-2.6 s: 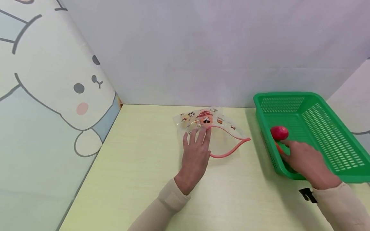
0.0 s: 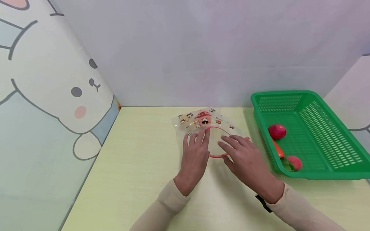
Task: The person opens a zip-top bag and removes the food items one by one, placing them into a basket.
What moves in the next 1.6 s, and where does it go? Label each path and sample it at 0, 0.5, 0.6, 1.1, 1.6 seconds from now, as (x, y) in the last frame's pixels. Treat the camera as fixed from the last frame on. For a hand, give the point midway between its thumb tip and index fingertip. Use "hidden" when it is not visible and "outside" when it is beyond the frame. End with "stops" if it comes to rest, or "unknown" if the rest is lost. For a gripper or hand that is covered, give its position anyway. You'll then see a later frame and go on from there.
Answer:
right hand: (222, 154) (218, 155) (217, 155) (211, 151) (210, 148)

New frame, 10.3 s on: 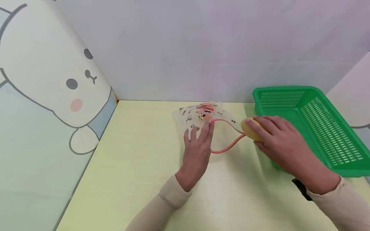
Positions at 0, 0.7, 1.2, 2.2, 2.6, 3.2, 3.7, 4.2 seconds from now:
yellow potato: (254, 130) (284, 125) (303, 129) (302, 142) (301, 142) (301, 146) (300, 145) hidden
right hand: (255, 133) (286, 129) (299, 129) (303, 144) (302, 144) (304, 143) (296, 133) unknown

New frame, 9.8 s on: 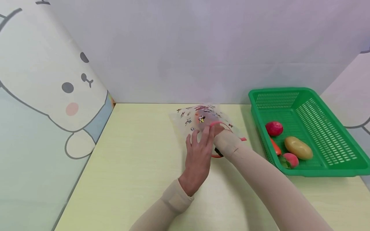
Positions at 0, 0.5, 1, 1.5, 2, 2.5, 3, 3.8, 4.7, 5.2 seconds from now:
orange fruit: (201, 117) (202, 121) (203, 126) (204, 131) (212, 140) (216, 142) (225, 144) (253, 132) (280, 122) (295, 121)

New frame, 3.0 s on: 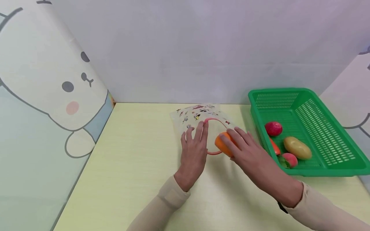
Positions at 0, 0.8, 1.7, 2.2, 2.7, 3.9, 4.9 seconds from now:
orange fruit: (225, 143) (253, 132) (280, 122) (294, 121) (301, 124) (298, 128) (294, 129)
right hand: (228, 150) (257, 139) (285, 127) (299, 124) (306, 125) (304, 129) (300, 130)

